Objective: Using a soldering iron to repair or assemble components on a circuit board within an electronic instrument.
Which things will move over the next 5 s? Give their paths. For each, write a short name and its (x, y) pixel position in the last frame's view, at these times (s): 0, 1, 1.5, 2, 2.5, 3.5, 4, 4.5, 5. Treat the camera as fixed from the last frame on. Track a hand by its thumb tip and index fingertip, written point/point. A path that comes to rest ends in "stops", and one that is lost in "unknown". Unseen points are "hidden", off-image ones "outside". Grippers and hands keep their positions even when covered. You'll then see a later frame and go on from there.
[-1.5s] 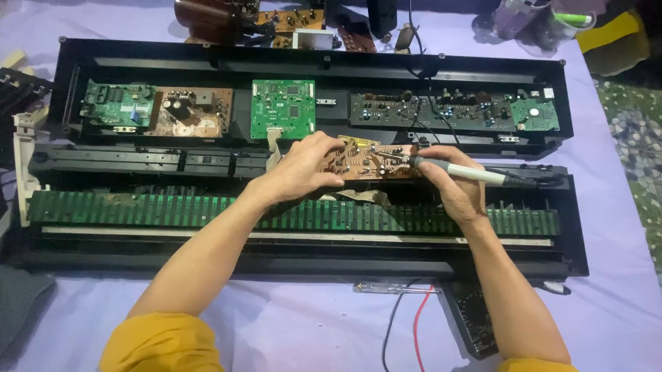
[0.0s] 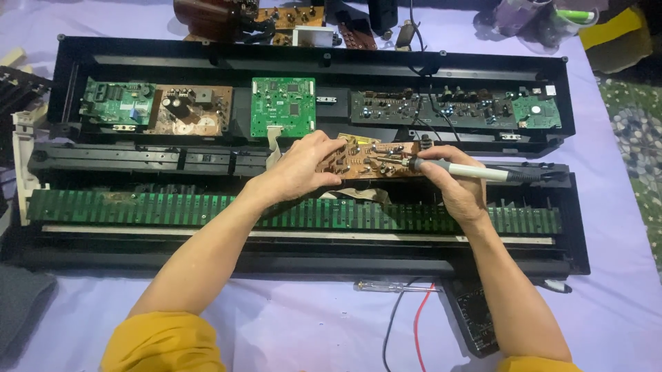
white-handled soldering iron: (455, 169) (474, 165) (474, 171) (475, 172) (473, 170) (476, 168) (485, 164) stops
right hand: (418, 164)/(417, 155) (440, 155)/(439, 152) (445, 156)/(443, 157) (444, 157)/(443, 159) (441, 158)/(440, 157) (441, 158)/(440, 157) (454, 152)/(452, 157) stops

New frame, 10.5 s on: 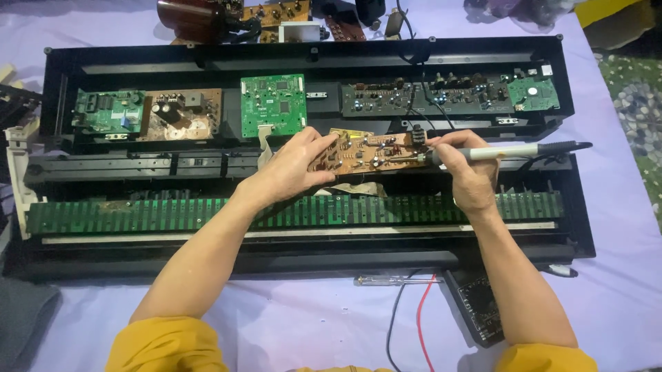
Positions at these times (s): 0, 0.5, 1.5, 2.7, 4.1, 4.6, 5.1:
white-handled soldering iron: (476, 154) (472, 153) (477, 151) (470, 153) (491, 146) stops
right hand: (437, 143)/(435, 146) (432, 143)/(431, 144) (440, 139)/(437, 143) (429, 145)/(430, 145) (454, 132)/(451, 137) stops

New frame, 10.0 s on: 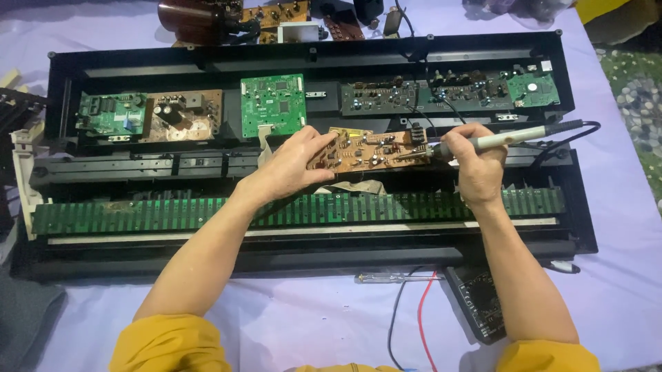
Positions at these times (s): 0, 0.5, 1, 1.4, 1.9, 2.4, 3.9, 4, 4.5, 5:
white-handled soldering iron: (485, 142) (477, 143) (474, 144) (477, 145) (473, 145) (476, 145) (476, 143) (476, 144) (470, 146) (466, 148)
right hand: (448, 132)/(444, 137) (436, 136)/(436, 140) (434, 137)/(435, 140) (438, 136)/(437, 140) (436, 137)/(435, 141) (437, 136)/(437, 141) (436, 135)/(436, 136) (434, 135)/(436, 138) (429, 139)/(430, 141) (424, 143)/(425, 144)

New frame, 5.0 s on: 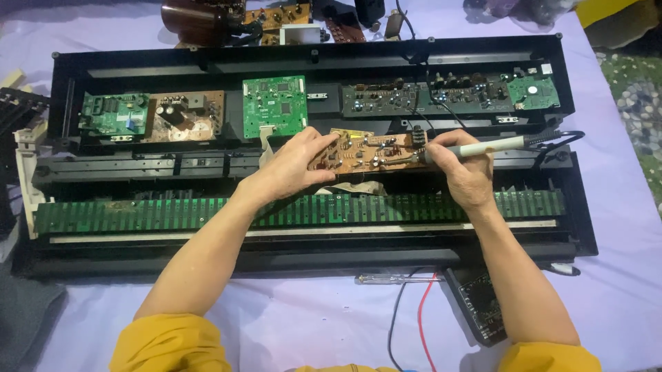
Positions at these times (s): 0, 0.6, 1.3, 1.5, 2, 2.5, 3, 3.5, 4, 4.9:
white-handled soldering iron: (467, 150) (486, 146) (474, 146) (479, 146) (486, 147) (484, 148) (490, 146) (498, 148) (496, 149) (486, 149)
right hand: (425, 145)/(426, 146) (448, 135)/(444, 142) (438, 138)/(437, 141) (440, 137)/(438, 142) (449, 136)/(446, 142) (442, 137)/(443, 143) (448, 136)/(448, 145) (459, 134)/(457, 144) (459, 134)/(455, 146) (448, 136)/(450, 147)

